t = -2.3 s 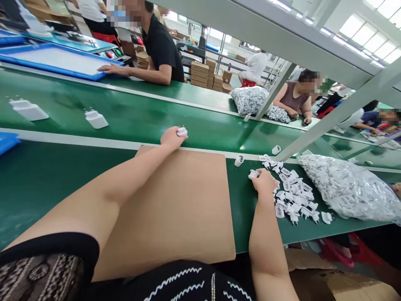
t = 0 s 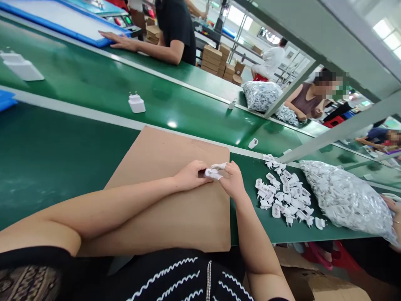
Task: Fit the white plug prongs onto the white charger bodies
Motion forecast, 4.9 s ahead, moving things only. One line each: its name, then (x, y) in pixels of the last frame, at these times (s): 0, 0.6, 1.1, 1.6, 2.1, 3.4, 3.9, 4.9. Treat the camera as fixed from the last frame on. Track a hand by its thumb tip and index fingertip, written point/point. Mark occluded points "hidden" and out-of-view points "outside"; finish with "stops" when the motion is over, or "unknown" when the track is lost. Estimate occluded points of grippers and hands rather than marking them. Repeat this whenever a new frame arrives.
white charger body: (207, 173) (188, 123) outside stops
white charger body: (253, 144) (253, 144) (253, 144) (239, 139) (215, 167) (197, 166) (206, 169) (145, 87)
white plug prong piece: (214, 174) (193, 121) (185, 119) (185, 119) (185, 119) (185, 119) (185, 119) hidden
white plug prong piece: hidden hidden (275, 164) (245, 175) (230, 175) (198, 164) (212, 171) (137, 88)
white plug prong piece: hidden hidden (254, 163) (224, 177) hidden hidden hidden (246, 168)
left hand: (214, 180)/(211, 176) (184, 127)/(180, 122) (216, 135)/(216, 123) (235, 139)/(233, 137) (210, 168)/(212, 161) (212, 173)/(210, 170) (213, 174)/(212, 169) (154, 92)/(156, 89)
right hand: (218, 172)/(214, 167) (261, 168)/(263, 165) (259, 159)/(261, 156) (230, 166)/(229, 165) (227, 175)/(222, 168) (218, 168)/(209, 166) (220, 168)/(218, 158) (245, 168)/(245, 161)

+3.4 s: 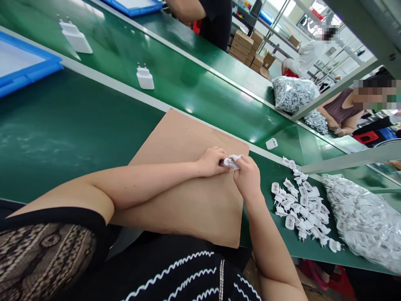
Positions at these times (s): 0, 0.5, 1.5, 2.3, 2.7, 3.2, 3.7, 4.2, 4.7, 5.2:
white charger body: (225, 162) (238, 168) (185, 62) (161, 47) (163, 31) (171, 15) (190, 64) (132, 21) stops
white charger body: (271, 144) (271, 144) (271, 144) (271, 144) (271, 144) (271, 144) (271, 144) (208, 104) (227, 136) (230, 160)
white plug prong piece: (232, 162) (258, 177) (176, 54) (150, 42) (153, 26) (161, 5) (192, 58) (128, 8) stops
white plug prong piece: hidden hidden (267, 172) (255, 173) (257, 175) (257, 175) (254, 177) (248, 171) (244, 172) (245, 173)
left hand: (231, 170)/(228, 166) (231, 172)/(231, 166) (185, 75)/(187, 72) (168, 71)/(170, 67) (169, 64)/(173, 60) (178, 59)/(178, 56) (194, 86)/(189, 83) (207, 111)/(206, 97) (229, 145)/(229, 135) (230, 171)/(230, 160)
right hand: (238, 166)/(229, 163) (240, 166)/(240, 156) (266, 172)/(266, 164) (255, 166)/(252, 163) (260, 163)/(252, 165) (262, 161)/(251, 164) (262, 162)/(246, 165) (245, 166)/(242, 165) (241, 173)/(239, 165) (241, 174)/(241, 165)

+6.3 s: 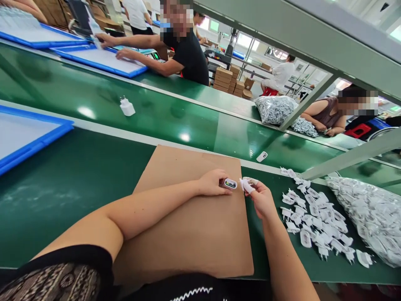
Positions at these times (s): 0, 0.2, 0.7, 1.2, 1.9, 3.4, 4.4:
white charger body: (230, 183) (227, 181) (219, 176) (221, 174) (245, 192) (111, 111) (111, 111)
white charger body: (262, 156) (262, 156) (262, 156) (262, 156) (262, 156) (239, 169) (239, 182)
white plug prong piece: (247, 186) (237, 178) (227, 178) (230, 178) (240, 186) (106, 106) (106, 106)
white plug prong piece: hidden hidden hidden hidden hidden (300, 174) (257, 179)
left hand: (231, 192)/(230, 185) (231, 190)/(229, 186) (231, 190)/(226, 187) (232, 191)/(227, 188) (231, 192)/(227, 188) (230, 169)/(229, 167) (235, 191)/(235, 184)
right hand: (241, 182)/(241, 177) (239, 180)/(235, 173) (239, 186)/(233, 186) (238, 185)/(232, 184) (238, 187)/(233, 189) (292, 178)/(295, 172) (248, 180)/(248, 176)

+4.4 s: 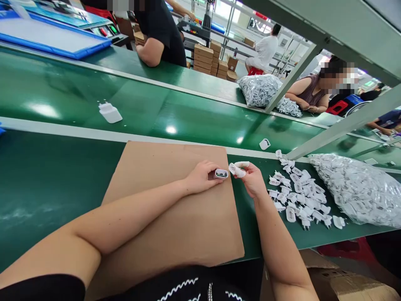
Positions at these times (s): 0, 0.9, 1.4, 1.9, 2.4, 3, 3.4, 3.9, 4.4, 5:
white charger body: (221, 174) (209, 171) (214, 173) (216, 177) (189, 132) (15, 108) stops
white charger body: (264, 144) (264, 144) (264, 144) (264, 144) (264, 144) (264, 144) (219, 153) (218, 178) stops
white plug prong piece: (236, 170) (219, 171) (220, 172) (221, 176) (190, 128) (2, 100) stops
white plug prong piece: hidden hidden hidden hidden (270, 157) (257, 152) (244, 168) (229, 176) (222, 177) (223, 174)
left hand: (223, 181)/(222, 174) (224, 180)/(221, 175) (224, 181)/(221, 176) (224, 180)/(222, 175) (188, 136)/(184, 129) (222, 140)/(212, 130) (219, 156)/(221, 151) (223, 183)/(217, 178) stops
right hand: (234, 169)/(235, 164) (228, 173)/(222, 173) (229, 173)/(225, 177) (228, 175)/(224, 175) (267, 155)/(270, 148) (256, 156)/(258, 146) (243, 170)/(241, 161) (227, 175)/(225, 169) (224, 175)/(220, 175) (225, 175)/(220, 173)

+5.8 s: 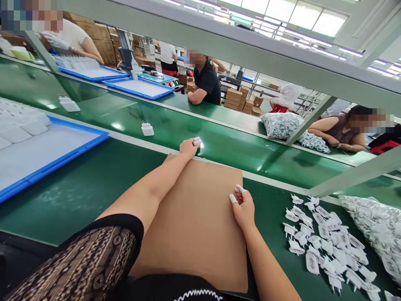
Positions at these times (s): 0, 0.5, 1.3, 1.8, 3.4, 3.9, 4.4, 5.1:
white charger body: (197, 142) (222, 165) (213, 181) (223, 180) hidden hidden hidden hidden
white plug prong piece: (197, 139) (219, 159) (236, 186) (240, 183) hidden hidden hidden hidden
left hand: (199, 145)/(197, 141) (222, 168)/(220, 162) (234, 197)/(240, 196) (235, 193)/(242, 188) unknown
right hand: (232, 195)/(235, 186) (236, 194)/(238, 183) (230, 205)/(241, 189) (233, 200)/(245, 187) (225, 197)/(236, 181) (222, 200)/(230, 185) (272, 208)/(272, 197) outside

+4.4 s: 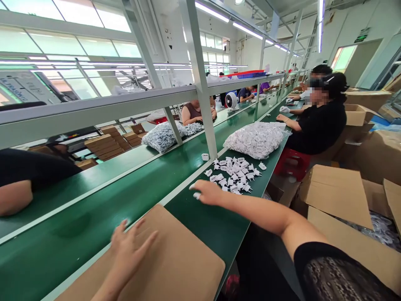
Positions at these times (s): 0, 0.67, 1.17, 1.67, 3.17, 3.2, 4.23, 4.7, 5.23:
white plug prong piece: hidden hidden hidden hidden hidden hidden (248, 170) (254, 164) hidden
left hand: (152, 227)/(143, 217) (184, 223)/(183, 216) (184, 225)/(182, 218) (231, 183)/(227, 178) (252, 158)/(251, 164) (251, 158)/(251, 164) (173, 240)/(163, 232) (188, 239)/(174, 226) (138, 212)/(128, 200)
right hand: (196, 196)/(190, 190) (258, 151)/(256, 150) (251, 150)/(250, 149) (252, 155)/(250, 152) (262, 148)/(260, 145) (262, 148)/(260, 145) (250, 172)/(246, 167) (254, 167)/(253, 164) unknown

